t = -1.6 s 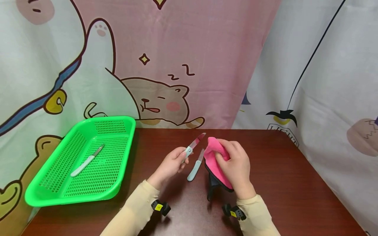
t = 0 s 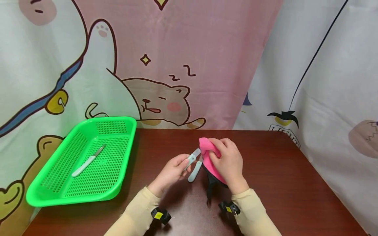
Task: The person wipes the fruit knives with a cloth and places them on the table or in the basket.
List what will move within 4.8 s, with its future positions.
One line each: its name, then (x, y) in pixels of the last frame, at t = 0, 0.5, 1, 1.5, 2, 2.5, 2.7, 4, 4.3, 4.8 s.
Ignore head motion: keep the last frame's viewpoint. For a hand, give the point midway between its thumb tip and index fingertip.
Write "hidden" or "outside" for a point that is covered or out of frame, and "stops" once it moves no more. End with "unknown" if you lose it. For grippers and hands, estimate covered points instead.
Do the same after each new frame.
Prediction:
pink and dark gray cloth: (211, 163) (214, 162) (221, 157) (207, 167) (200, 172) (202, 167) (205, 165) (216, 161) (208, 167) (200, 172)
right hand: (214, 146) (217, 144) (225, 139) (209, 150) (200, 156) (202, 152) (205, 150) (220, 143) (211, 150) (203, 155)

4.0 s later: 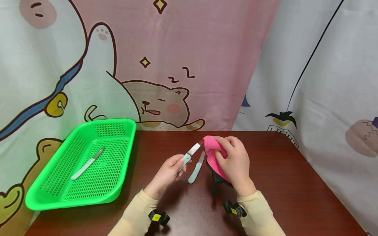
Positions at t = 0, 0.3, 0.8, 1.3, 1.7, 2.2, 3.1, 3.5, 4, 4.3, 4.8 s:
pink and dark gray cloth: (216, 162) (208, 168) (200, 172) (200, 172) (204, 168) (213, 164) (223, 165) (224, 166) (224, 165) (224, 165) (211, 171)
left hand: (192, 161) (191, 160) (191, 162) (192, 162) (194, 163) (195, 164) (193, 164) (191, 163) (188, 156) (186, 154) (185, 153)
right hand: (219, 144) (211, 150) (202, 156) (201, 156) (205, 152) (216, 147) (228, 148) (228, 148) (230, 148) (229, 147) (214, 154)

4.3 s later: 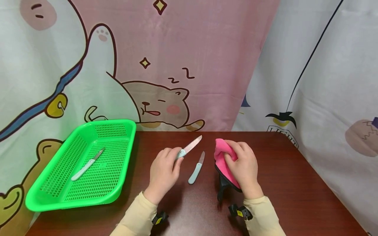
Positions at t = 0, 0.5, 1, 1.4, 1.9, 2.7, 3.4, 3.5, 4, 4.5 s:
fruit knife with pale blue handle: (182, 153) (183, 153) (188, 157) (189, 159) (188, 158) (185, 157) (186, 154) (185, 156) stops
pink and dark gray cloth: (224, 165) (211, 172) (201, 175) (203, 173) (211, 165) (219, 163) (202, 173) (200, 174) (200, 173) (206, 169)
right hand: (230, 148) (214, 154) (202, 158) (204, 156) (214, 148) (222, 146) (204, 156) (202, 157) (202, 156) (209, 152)

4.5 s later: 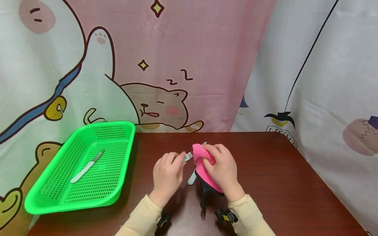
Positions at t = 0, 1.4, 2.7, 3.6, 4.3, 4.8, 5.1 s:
pink and dark gray cloth: (205, 170) (217, 164) (198, 177) (208, 170) (218, 165) (223, 163) (223, 163)
right hand: (207, 152) (222, 147) (198, 160) (210, 152) (223, 148) (228, 145) (228, 145)

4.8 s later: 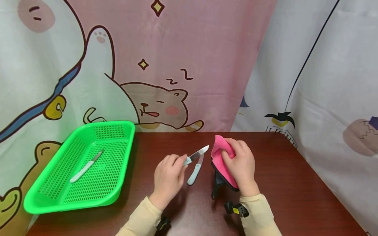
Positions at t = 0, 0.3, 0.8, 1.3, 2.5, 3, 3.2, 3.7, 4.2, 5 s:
fruit knife with pale blue handle: (187, 161) (182, 159) (155, 139) (121, 128) (108, 149) (111, 154) (110, 155) (110, 159) (109, 161) (108, 162)
left hand: (190, 161) (185, 159) (157, 140) (126, 130) (110, 152) (111, 158) (112, 158) (110, 161) (111, 161) (116, 144)

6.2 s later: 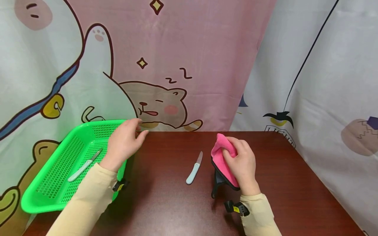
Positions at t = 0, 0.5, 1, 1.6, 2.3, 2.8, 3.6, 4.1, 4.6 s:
fruit knife with pale blue handle: (196, 167) (196, 167) (196, 167) (197, 167) (196, 166) (195, 166) (189, 148) (188, 145) (190, 151)
pink and dark gray cloth: (223, 163) (224, 162) (224, 162) (224, 162) (224, 162) (224, 162) (222, 162) (220, 163) (211, 167)
left hand: (149, 128) (188, 149) (202, 166) (203, 172) (197, 171) (195, 170) (191, 153) (193, 148) (195, 153)
right hand: (229, 144) (230, 144) (230, 144) (230, 144) (230, 144) (231, 144) (228, 145) (226, 145) (214, 149)

